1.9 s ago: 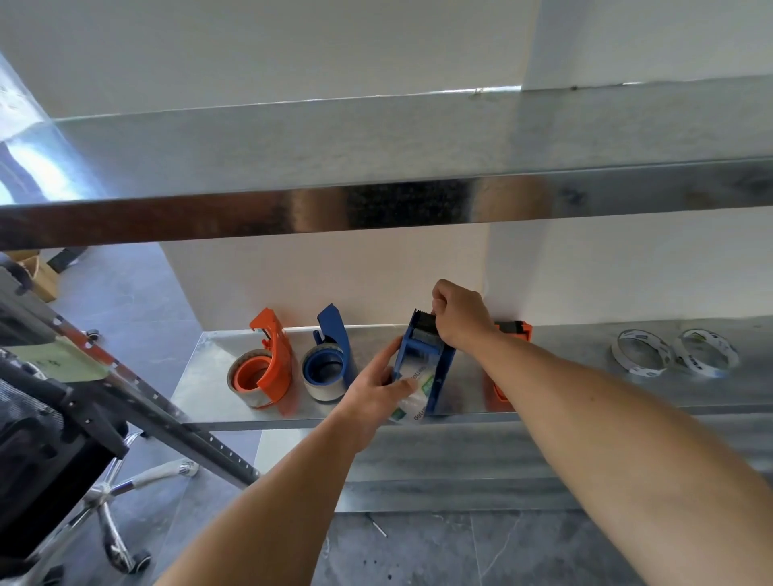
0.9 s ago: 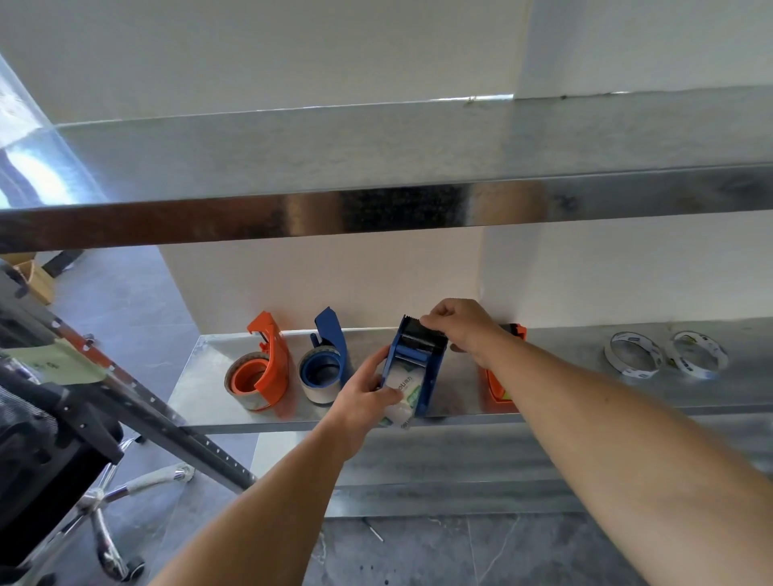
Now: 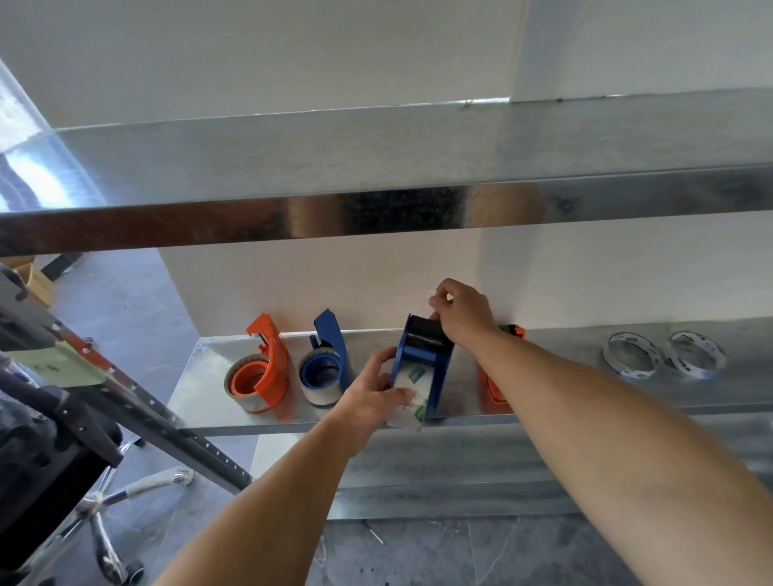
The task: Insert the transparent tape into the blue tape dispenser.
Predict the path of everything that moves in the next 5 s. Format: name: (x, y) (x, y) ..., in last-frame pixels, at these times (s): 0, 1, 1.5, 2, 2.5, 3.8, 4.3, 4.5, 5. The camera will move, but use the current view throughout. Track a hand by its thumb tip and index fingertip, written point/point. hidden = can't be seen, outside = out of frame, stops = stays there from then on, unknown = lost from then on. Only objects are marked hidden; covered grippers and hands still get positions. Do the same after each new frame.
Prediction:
dark blue tape dispenser with clear tape: (420, 369) (423, 370) (415, 362) (412, 355) (404, 360) stops
left hand: (411, 395)/(403, 353) (403, 408)/(401, 356) (398, 395)/(393, 347) (404, 376)/(394, 336) (400, 369)/(394, 339) (400, 348)/(402, 339) (393, 337)/(396, 338) (392, 333)/(380, 328) (361, 327)/(344, 305)
right hand: (434, 296)/(434, 306) (451, 286)/(450, 295) (440, 287)/(437, 288) (433, 296)/(428, 292) (429, 322)/(424, 321) (419, 337)/(412, 347) (421, 328)/(416, 339) (421, 325)/(419, 334) (413, 305)/(415, 294)

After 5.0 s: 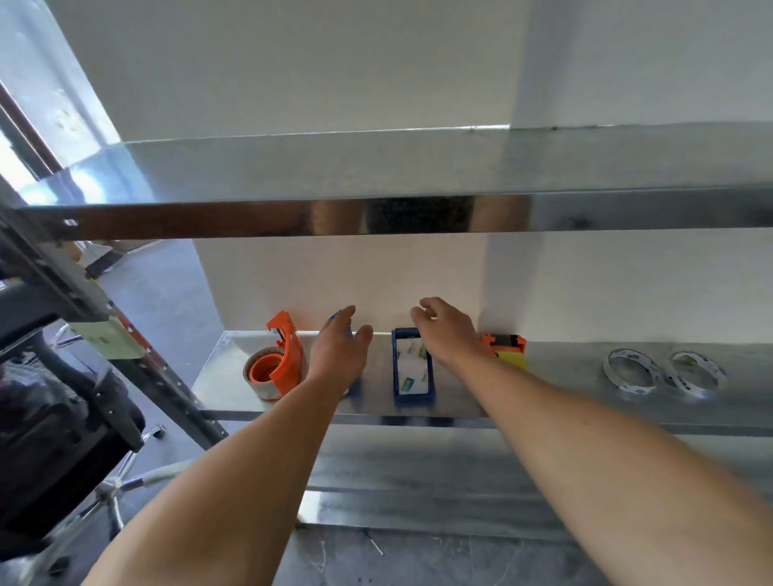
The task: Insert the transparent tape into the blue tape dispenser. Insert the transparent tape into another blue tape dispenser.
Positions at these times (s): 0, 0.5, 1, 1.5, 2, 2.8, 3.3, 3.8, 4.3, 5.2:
thin tape roll with patterned core: (328, 371) (328, 371) (326, 369) (331, 368) (321, 374) (319, 357) (311, 339) (343, 347) (509, 376) (718, 371)
left hand: (368, 323)/(354, 304) (312, 345)/(300, 323) (338, 383)/(313, 347) (340, 382)/(321, 346) (318, 391)/(310, 345) (320, 372)/(301, 331) (309, 364)/(292, 319) (338, 380)/(326, 322) (518, 420)/(489, 341) (731, 410)/(695, 341)
right hand: (415, 306)/(420, 297) (345, 329)/(355, 319) (339, 355)/(360, 342) (348, 358)/(355, 345) (353, 363)/(357, 348) (333, 356)/(352, 333) (314, 361)/(331, 313) (346, 374)/(370, 325) (522, 415)/(545, 360) (747, 405)/(765, 363)

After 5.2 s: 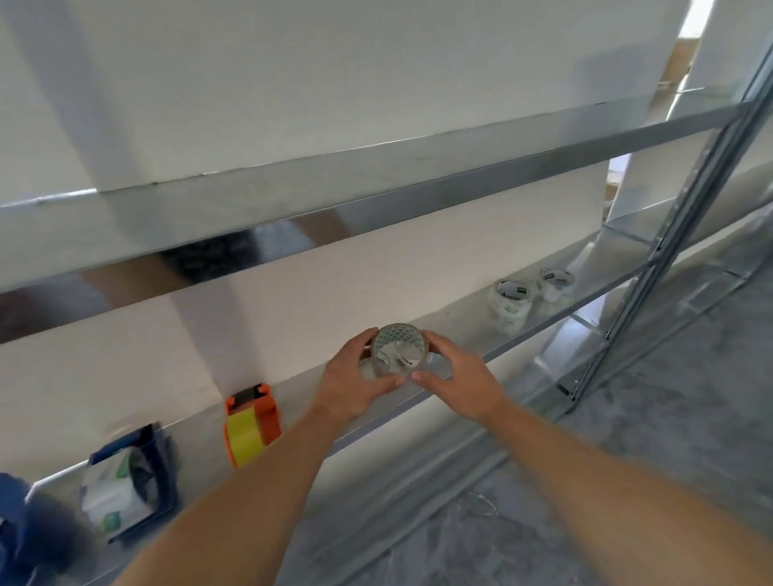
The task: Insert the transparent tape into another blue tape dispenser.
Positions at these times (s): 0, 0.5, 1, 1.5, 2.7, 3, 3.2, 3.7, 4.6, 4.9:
thin tape roll with patterned core: (399, 350) (452, 308) (457, 314) (454, 319) stops
clear tape roll with green print: (511, 301) (511, 301) (511, 301) (511, 301) (511, 301) (507, 297) (506, 299) (504, 296) (471, 310) (446, 326)
left hand: (407, 381)/(378, 332) (461, 329)/(434, 298) (469, 329)/(436, 307) (465, 331)/(433, 313) (499, 279)/(482, 267) (501, 290)/(478, 282) (507, 294)/(481, 289) (508, 294)/(491, 284) (458, 322)/(456, 293) (440, 354)/(440, 337)
right hand: (412, 373)/(417, 332) (463, 322)/(464, 292) (474, 321)/(464, 299) (468, 325)/(458, 306) (514, 296)/(507, 287) (516, 291)/(515, 280) (517, 291)/(516, 282) (523, 283)/(516, 274) (492, 292)/(480, 286) (464, 303)/(454, 295)

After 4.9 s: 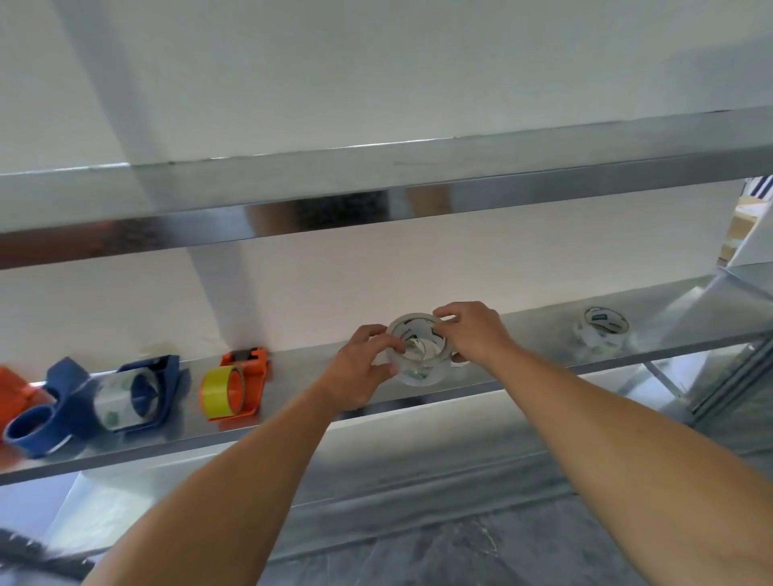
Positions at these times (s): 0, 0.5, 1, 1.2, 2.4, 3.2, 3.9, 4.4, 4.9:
clear tape roll with green print: (418, 343) (374, 361) (330, 387) (311, 390) (253, 391) (248, 391) (252, 399) (233, 389) (246, 396)
left hand: (392, 370)/(400, 353) (360, 390)/(357, 371) (304, 388)/(307, 363) (293, 402)/(284, 369) (234, 378)/(234, 355) (223, 358)/(221, 336) (224, 340)/(234, 341) (187, 331)/(205, 328) (222, 322)/(232, 327)
right hand: (436, 324)/(431, 313) (387, 340)/(392, 348) (354, 367)/(340, 344) (335, 367)/(323, 342) (265, 387)/(272, 365) (253, 371)/(253, 343) (237, 363)/(258, 341) (230, 382)/(238, 346) (242, 362)/(258, 339)

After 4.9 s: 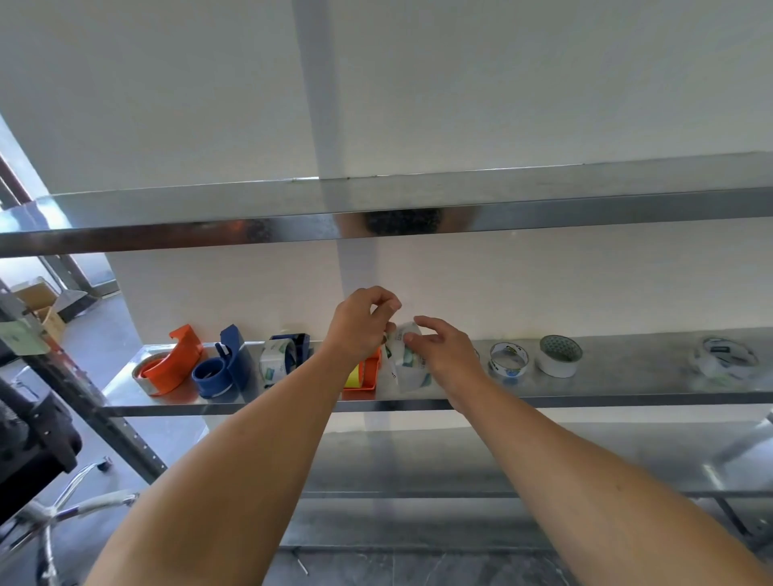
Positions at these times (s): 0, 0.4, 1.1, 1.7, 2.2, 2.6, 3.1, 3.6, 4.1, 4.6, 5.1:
clear tape roll with green print: (408, 356) (406, 352) (402, 356) (402, 359) (401, 374) (371, 377) (345, 383) (319, 388) (264, 392) (210, 374) (213, 355)
left hand: (394, 297)/(400, 302) (386, 294)/(392, 298) (365, 286)/(376, 288) (380, 289)/(384, 296) (369, 262)/(377, 268) (360, 273)/(366, 282) (330, 287)/(336, 297) (295, 275)/(302, 281) (233, 293)/(242, 306) (195, 322)/(206, 329) (204, 347)/(208, 345)
right hand: (405, 330)/(412, 316) (406, 335)/(414, 312) (405, 356)/(413, 318) (404, 347)/(414, 314) (400, 357)/(413, 322) (379, 348)/(377, 339) (344, 347)/(348, 350) (317, 346)/(318, 346) (256, 343)/(259, 348) (216, 326)/(216, 328) (224, 309)/(226, 312)

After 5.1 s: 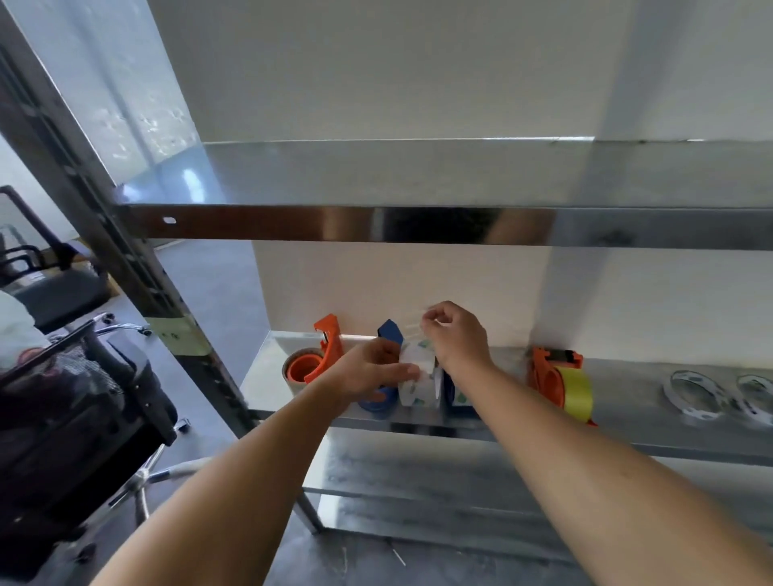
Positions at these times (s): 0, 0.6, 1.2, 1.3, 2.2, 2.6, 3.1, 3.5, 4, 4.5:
blue tape dispenser: (383, 372) (383, 372) (383, 372) (383, 372) (385, 369) (391, 369) (399, 371) (394, 372) (397, 374) (386, 372)
clear tape roll with green print: (418, 376) (408, 371) (395, 364) (392, 362) (366, 363) (381, 366) (376, 368) (366, 354) stops
left hand: (416, 368)/(405, 360) (416, 347)/(384, 318) (388, 340)/(370, 325) (382, 342)/(367, 329) (355, 342)/(345, 324) (365, 351)/(357, 335) (359, 347)/(347, 333) (356, 332)/(335, 314) (355, 331)/(335, 313) (349, 334)/(331, 316)
right hand: (427, 314)/(424, 316) (405, 311)/(404, 311) (399, 311)/(391, 304) (401, 316)/(392, 309) (393, 368)/(406, 347) (410, 376)/(407, 349) (422, 369)/(415, 352) (417, 373)/(404, 353) (410, 393)/(411, 374) (406, 387)/(398, 364)

